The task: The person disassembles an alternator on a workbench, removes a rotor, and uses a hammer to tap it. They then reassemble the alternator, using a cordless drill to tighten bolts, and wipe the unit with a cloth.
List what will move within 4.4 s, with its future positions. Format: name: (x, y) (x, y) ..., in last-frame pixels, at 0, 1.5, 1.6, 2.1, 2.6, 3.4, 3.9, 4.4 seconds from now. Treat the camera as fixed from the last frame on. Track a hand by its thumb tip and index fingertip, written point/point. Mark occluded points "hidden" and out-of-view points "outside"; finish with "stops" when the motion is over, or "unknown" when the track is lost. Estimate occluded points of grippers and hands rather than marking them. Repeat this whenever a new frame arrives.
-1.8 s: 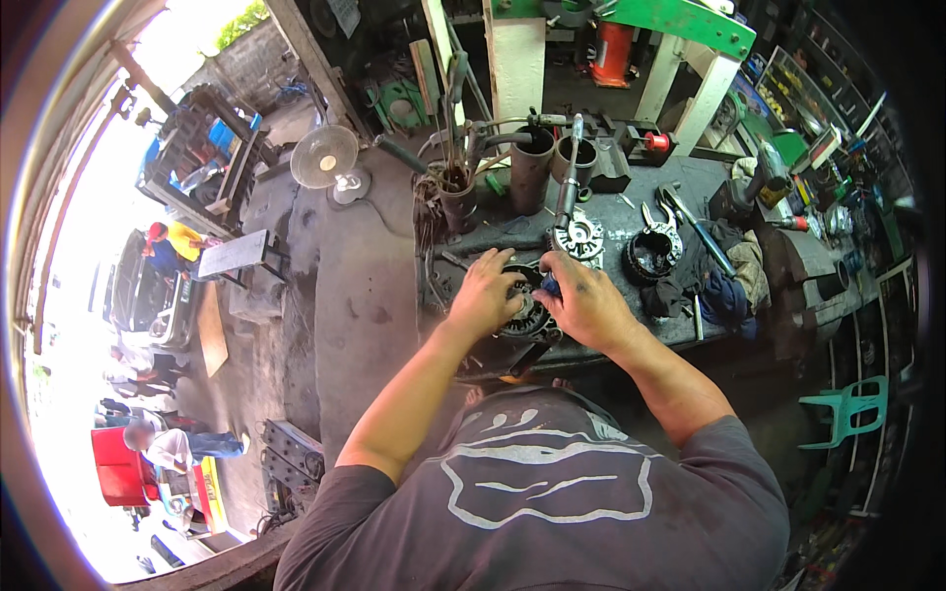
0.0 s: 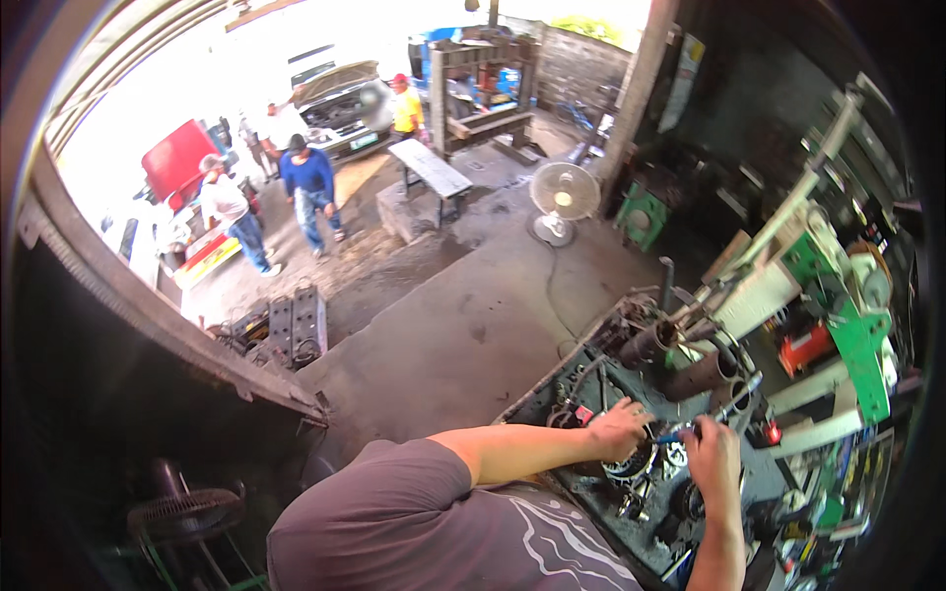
blue-handled screwdriver: (670, 437) (664, 449) (664, 455) (623, 458) (612, 465) (611, 472) (624, 484) (621, 486)
left hand: (632, 450)/(635, 446) (631, 436)/(653, 436) (633, 451)/(651, 447) (603, 469)/(614, 466) (604, 477)/(618, 471) stops
right hand: (678, 432)/(693, 433) (664, 448)/(678, 446) (657, 453)/(663, 448) (662, 452)/(671, 440) (651, 449)/(665, 432) (635, 467)/(637, 465) (652, 456)/(656, 466) (649, 454)/(652, 465)

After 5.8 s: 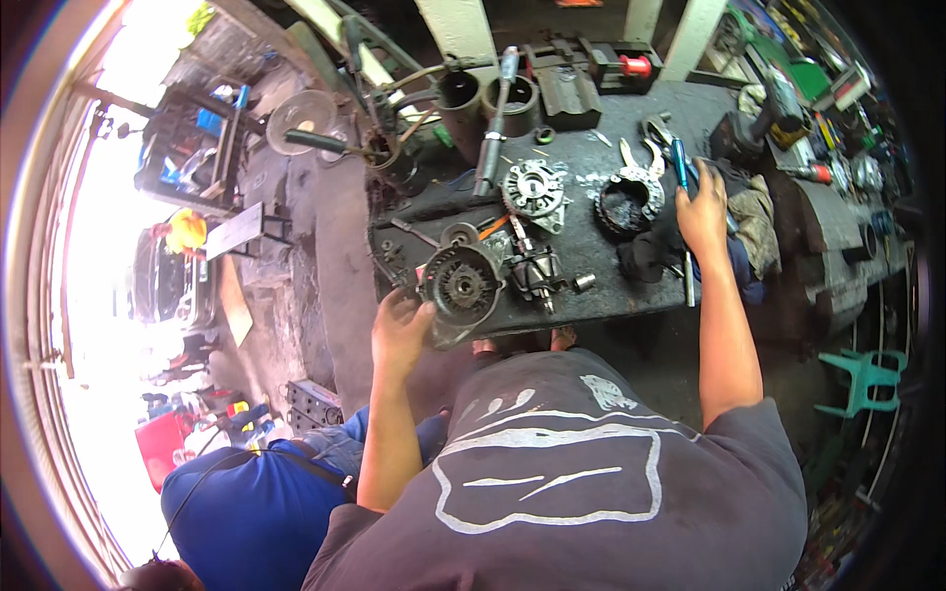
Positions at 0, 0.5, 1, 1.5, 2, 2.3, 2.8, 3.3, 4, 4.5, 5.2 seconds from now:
silver vented alternator front housing: (461, 284) (480, 280) (700, 287) (735, 310) (719, 288) (596, 270) (573, 279) (584, 282) (571, 281) (581, 274) (580, 289)
dark claw-pole alternator rotor: (535, 270) (535, 270) (535, 272) (534, 274) (580, 281) (557, 284) hidden hidden hidden hidden hidden
left hand: (433, 304)/(405, 286) (448, 298)/(444, 284) (566, 315)/(596, 277) (511, 293)/(553, 275) (595, 307)/(553, 253) (585, 300)/(556, 250) (584, 308)/(581, 268) (561, 272)/(564, 260) (555, 262)/(570, 260) (567, 261)/(572, 254) (561, 275)/(556, 261)
right hand: (680, 191)/(698, 162) (535, 341)/(543, 283) (756, 315)/(685, 262) (773, 321)/(723, 294) (748, 308)/(710, 263) (603, 322)/(618, 223) (585, 320)/(597, 237) (594, 273)/(598, 253) (583, 264)/(572, 262) (588, 256)/(574, 268) (688, 178)/(688, 165)

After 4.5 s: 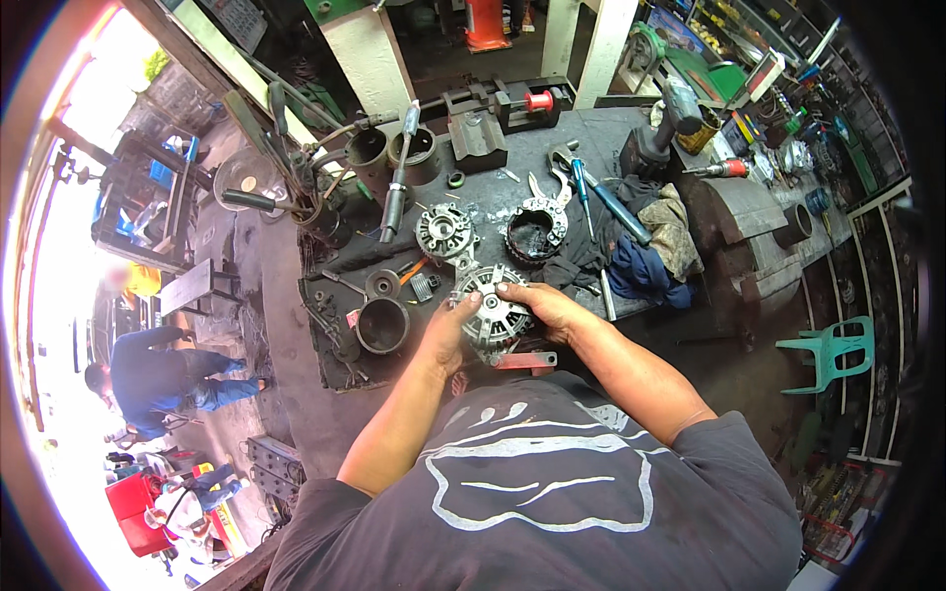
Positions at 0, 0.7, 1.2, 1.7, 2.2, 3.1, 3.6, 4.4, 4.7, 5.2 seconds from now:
blue-handled claw hammer: (606, 198) (600, 187) (607, 127) (567, 294) (564, 296) (575, 268) (554, 293) (564, 249) (548, 268) (575, 238)
left hand: (477, 293)/(485, 287) (472, 307)/(470, 295) (467, 313)/(467, 299) (473, 302)/(473, 293) (475, 298)/(474, 289) (468, 289)/(473, 289) stops
right hand: (497, 286)/(488, 300) (601, 199)/(601, 188) (607, 153)/(623, 150) (576, 318)/(582, 296) (566, 324)/(576, 310) (561, 309)/(576, 295) (557, 313)/(574, 303) (552, 289)/(566, 278) (554, 296)/(570, 287) (546, 292)/(560, 282)

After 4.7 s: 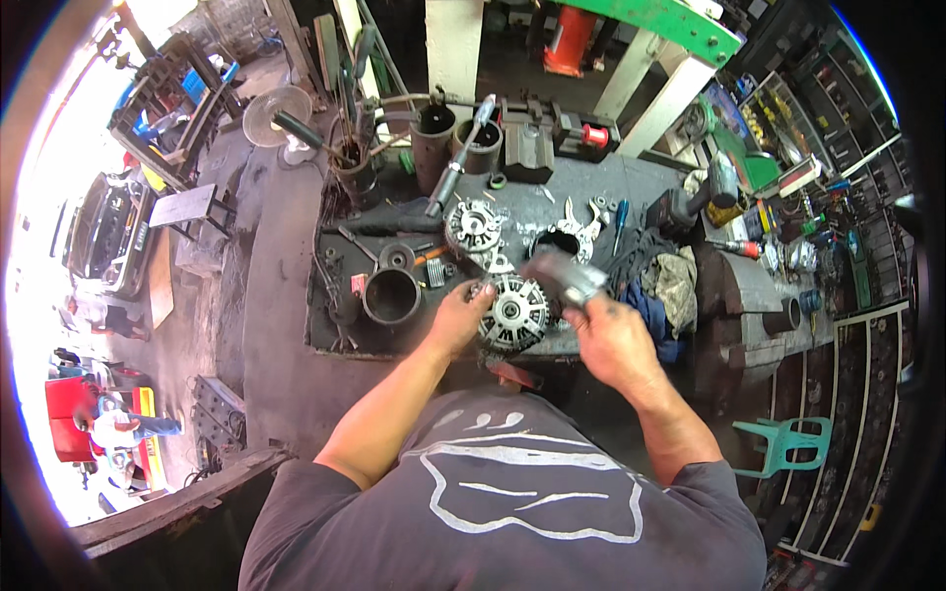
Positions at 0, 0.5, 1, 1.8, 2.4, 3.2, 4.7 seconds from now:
silver vented alternator front housing: (511, 312) (509, 313) (510, 311) (509, 313) (511, 315) (513, 315) (495, 298)
blue-handled claw hammer: (578, 287) (613, 267) (564, 299) (566, 289) (593, 274) (587, 282) (630, 261)
left hand: (494, 285)/(487, 286) (492, 286)/(487, 288) (494, 289)/(479, 286) (491, 291)/(477, 286) (497, 292)/(482, 286) (500, 293)/(482, 285) (506, 285)/(462, 277)
right hand: (575, 314)/(590, 310) (572, 308)/(584, 303) (560, 319)/(577, 312) (561, 311)/(575, 306) (567, 309)/(581, 310) (575, 312)/(589, 307) (624, 275)/(635, 248)

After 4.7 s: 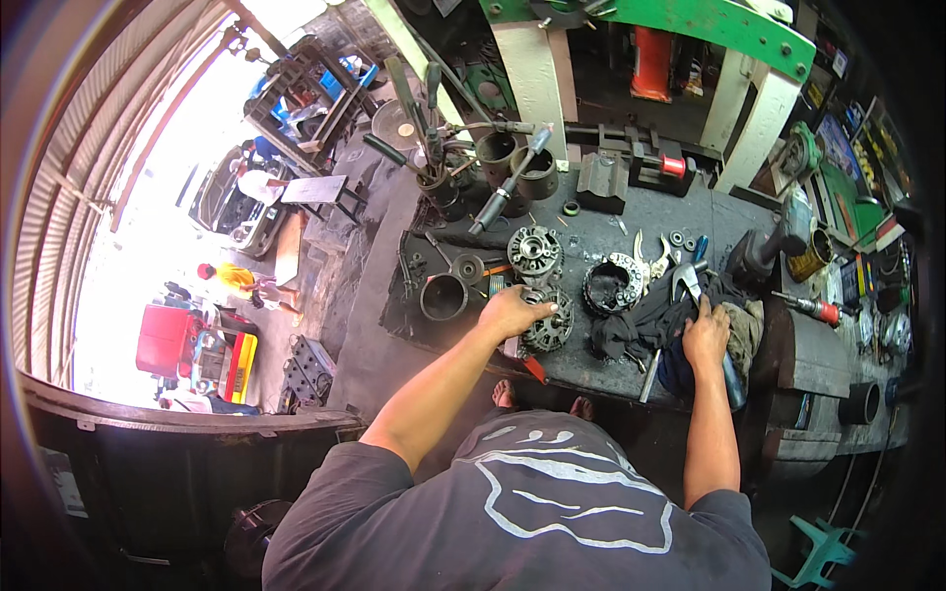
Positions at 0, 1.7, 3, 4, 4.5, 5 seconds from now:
silver vented alternator front housing: (544, 319) (544, 308) (544, 308) (544, 308) (548, 300) (546, 308)
blue-handled claw hammer: (701, 307) (711, 331) stops
round dark metal pulley: (467, 269) (467, 269) (467, 269) (468, 250) (528, 302) hidden
left hand: (554, 308)/(523, 295) (417, 288)/(414, 280) (453, 346)/(447, 333) (467, 251)/(462, 237) (556, 319)/(546, 305) (513, 315)/(529, 276)
right hand: (690, 321)/(707, 294) (472, 340)/(474, 309) (575, 317)/(581, 301) (571, 355)/(594, 327) (543, 349)/(569, 293) (568, 335)/(579, 283)

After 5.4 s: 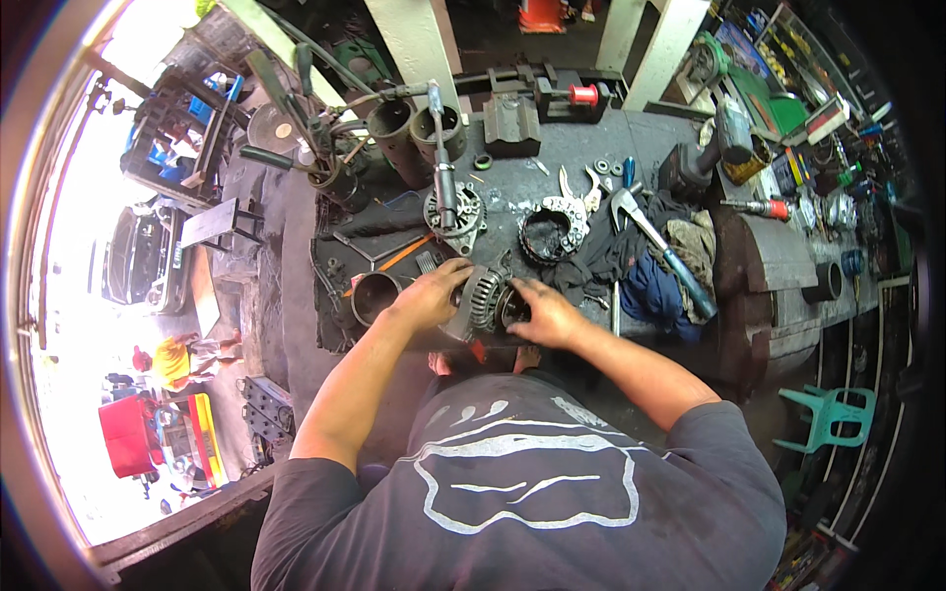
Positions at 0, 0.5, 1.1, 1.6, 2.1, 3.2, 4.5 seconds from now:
silver vented alternator front housing: (479, 301) (483, 300) (481, 297) (485, 301) (508, 298) (509, 300) (484, 291)
dark claw-pole alternator rotor: (508, 304) (508, 311) (508, 305) (509, 305) (529, 301) (519, 307) (508, 298)
small metal nut: hidden hidden hidden hidden hidden (353, 292) (517, 327)
left hand: (449, 305)/(471, 267) (455, 293)/(479, 264) (470, 301)/(482, 259) (466, 303)/(484, 263) (336, 287)/(330, 271) (351, 299)/(349, 293) (502, 348)/(507, 325)
right hand: (514, 324)/(513, 270) (495, 333)/(523, 287) (487, 323)/(520, 293) (495, 321)/(522, 295) (518, 321)/(553, 281) (519, 342)/(547, 299) (517, 325)/(514, 311)

